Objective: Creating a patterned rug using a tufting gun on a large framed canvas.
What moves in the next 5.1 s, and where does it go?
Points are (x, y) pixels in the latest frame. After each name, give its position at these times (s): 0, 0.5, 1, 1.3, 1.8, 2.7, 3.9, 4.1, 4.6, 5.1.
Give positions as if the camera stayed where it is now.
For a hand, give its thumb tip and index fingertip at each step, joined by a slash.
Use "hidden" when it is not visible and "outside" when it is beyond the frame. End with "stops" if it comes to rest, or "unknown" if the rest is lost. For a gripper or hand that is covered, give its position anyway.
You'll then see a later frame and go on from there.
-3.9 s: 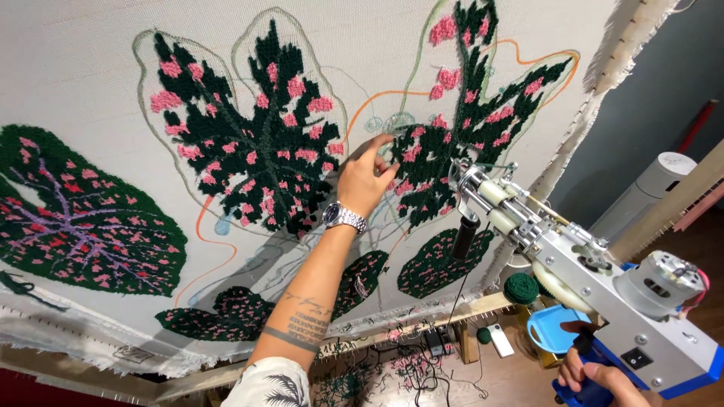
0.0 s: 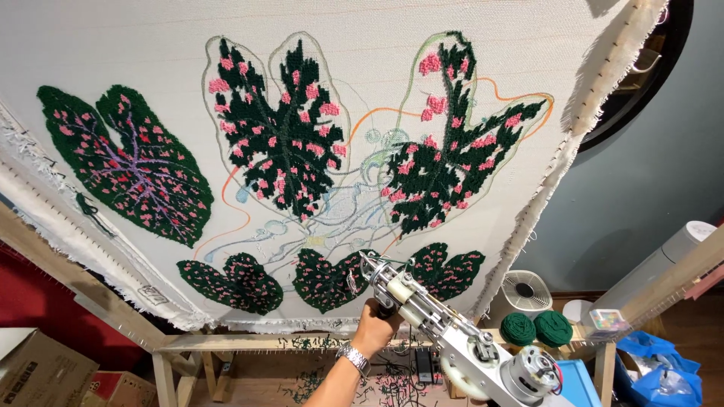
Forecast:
silver and blue tufting gun: (469, 345) (470, 337) (504, 327) (509, 326) (500, 315) (476, 279) (440, 260) (444, 259) (479, 284) (488, 290)
left hand: (405, 313)/(402, 315) (402, 303)/(397, 316) (414, 290)/(413, 284) (422, 284)/(421, 282) (419, 278)/(421, 277) (419, 251)/(413, 250) (409, 223)/(402, 233) (410, 220)/(403, 234) (429, 243)/(432, 243) (431, 250)/(434, 252)

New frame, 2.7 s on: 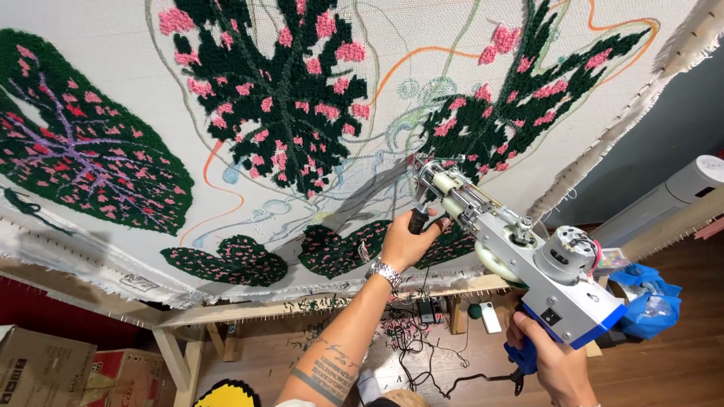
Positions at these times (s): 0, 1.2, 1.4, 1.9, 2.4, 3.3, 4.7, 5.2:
silver and blue tufting gun: (520, 258) (469, 231) (474, 230) (515, 255) (529, 265) (504, 244) (515, 250) (544, 259)
left hand: (445, 224)/(434, 219) (424, 185)/(413, 194) (427, 181)/(416, 197) (451, 209)/(452, 206) (457, 218)/(458, 219) (445, 211)/(443, 209) (448, 205)/(449, 206) (463, 211)/(461, 211)
right hand: (519, 314)/(520, 311) (459, 290)/(465, 279) (465, 294)/(471, 283) (515, 328)/(523, 304) (529, 339)/(535, 310) (504, 314)/(506, 305) (514, 320)/(515, 302) (538, 336)/(534, 299)

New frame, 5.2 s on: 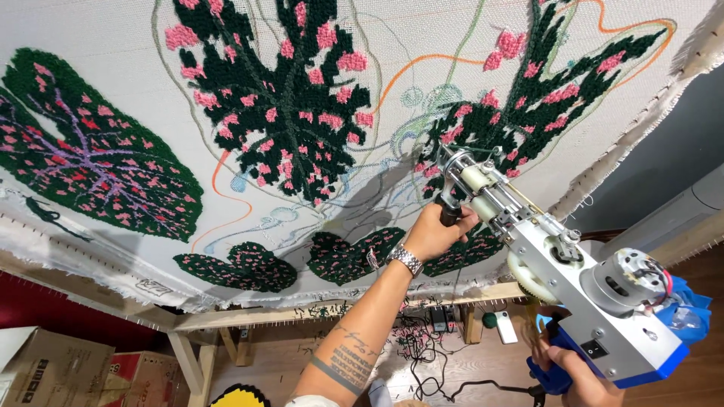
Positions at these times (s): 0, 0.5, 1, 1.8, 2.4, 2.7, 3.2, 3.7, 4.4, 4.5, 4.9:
silver and blue tufting gun: (560, 271) (539, 271) (527, 257) (499, 241) (512, 241) (544, 257) (593, 274) (608, 291) (625, 293) (625, 291) (647, 294)
left hand: (475, 220)/(473, 220) (463, 231)/(460, 231) (462, 223)/(459, 220) (449, 206)/(445, 209) (455, 204)/(453, 200) (473, 216)/(471, 217) (470, 205)/(473, 196) (424, 162)/(416, 158) (431, 174)/(414, 167) (427, 171)/(415, 168) (445, 221)/(434, 221)
right hand: (553, 352)/(550, 313) (537, 346)/(538, 320) (527, 331)/(524, 312) (492, 310)/(493, 298) (505, 312)/(503, 296) (547, 342)/(545, 318) (587, 369)/(576, 317) (603, 390)/(586, 336) (613, 386)/(604, 341) (615, 389)/(603, 340) (630, 386)/(629, 337)

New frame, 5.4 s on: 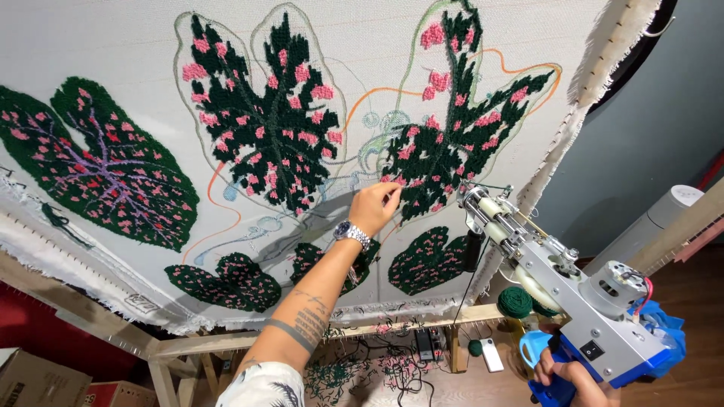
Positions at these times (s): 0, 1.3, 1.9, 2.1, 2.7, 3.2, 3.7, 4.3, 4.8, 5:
silver and blue tufting gun: (568, 288) (570, 291) (568, 287) (571, 287) (560, 282) (563, 275) (565, 267) (590, 271) (590, 261) (596, 257)
left hand: (400, 193)/(399, 190) (377, 164)/(375, 162) (392, 165)/(389, 162) (385, 162)/(381, 159) (395, 179)/(387, 175) (402, 225)/(393, 229) (414, 230)/(416, 227) (478, 269)/(475, 227) (490, 230)/(486, 229) (492, 227)/(486, 227)
right hand: (559, 367)/(562, 328) (567, 372)/(561, 330) (565, 371)/(565, 328) (566, 370)/(560, 326) (555, 363)/(545, 324) (558, 355)/(557, 316) (581, 355)/(552, 316) (631, 370)/(606, 306) (616, 356)/(597, 319) (619, 352)/(605, 313)

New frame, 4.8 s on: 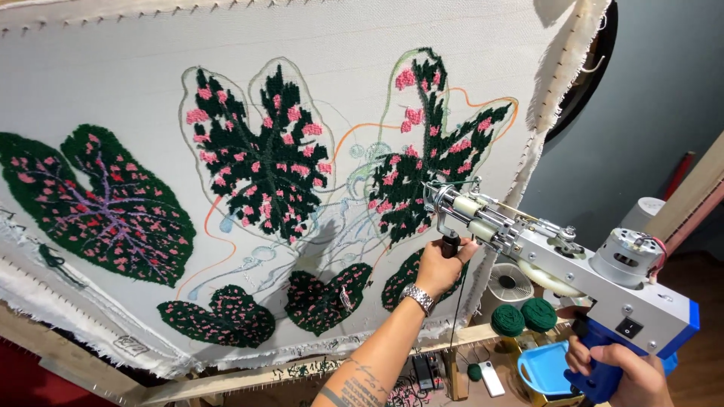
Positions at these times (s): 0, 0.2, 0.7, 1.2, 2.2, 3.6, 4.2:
silver and blue tufting gun: (566, 266) (570, 262) (548, 251) (539, 244) (487, 232) (503, 210) (553, 240)
left hand: (475, 247)/(472, 246) (476, 244)/(471, 244) (472, 232)/(468, 228) (466, 224)/(464, 221) (440, 204)/(436, 204) (451, 182)/(448, 180) (479, 206)/(477, 207)
right hand: (602, 352)/(582, 320) (603, 347)/(587, 313) (570, 326)/(557, 294) (558, 310)/(541, 286) (483, 280)/(485, 274) (495, 263)/(495, 256) (565, 313)/(565, 291)

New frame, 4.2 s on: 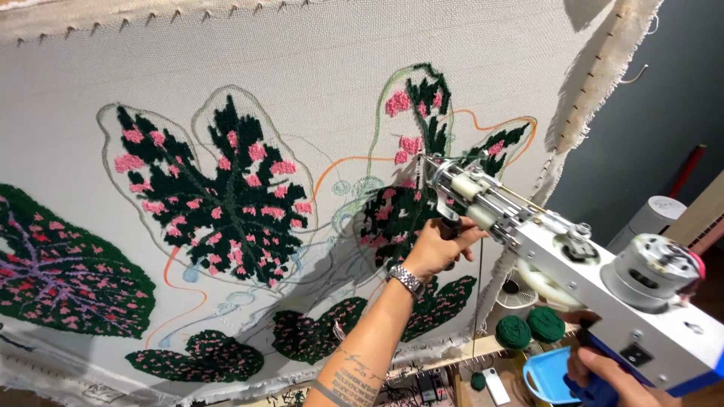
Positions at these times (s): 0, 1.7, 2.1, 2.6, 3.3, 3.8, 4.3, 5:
silver and blue tufting gun: (566, 269) (352, 249) (409, 255) (431, 256) (500, 245) (550, 263) (554, 267) (497, 250)
small dark green yarn ball: (477, 381) hidden outside outside hidden hidden hidden hidden
left hand: (478, 232)/(477, 232) (321, 259)/(315, 262) (362, 257)/(361, 261) (372, 249)/(369, 256) (417, 240)/(417, 238) (456, 235)/(460, 236) (466, 237)/(465, 240) (441, 219)/(439, 220)

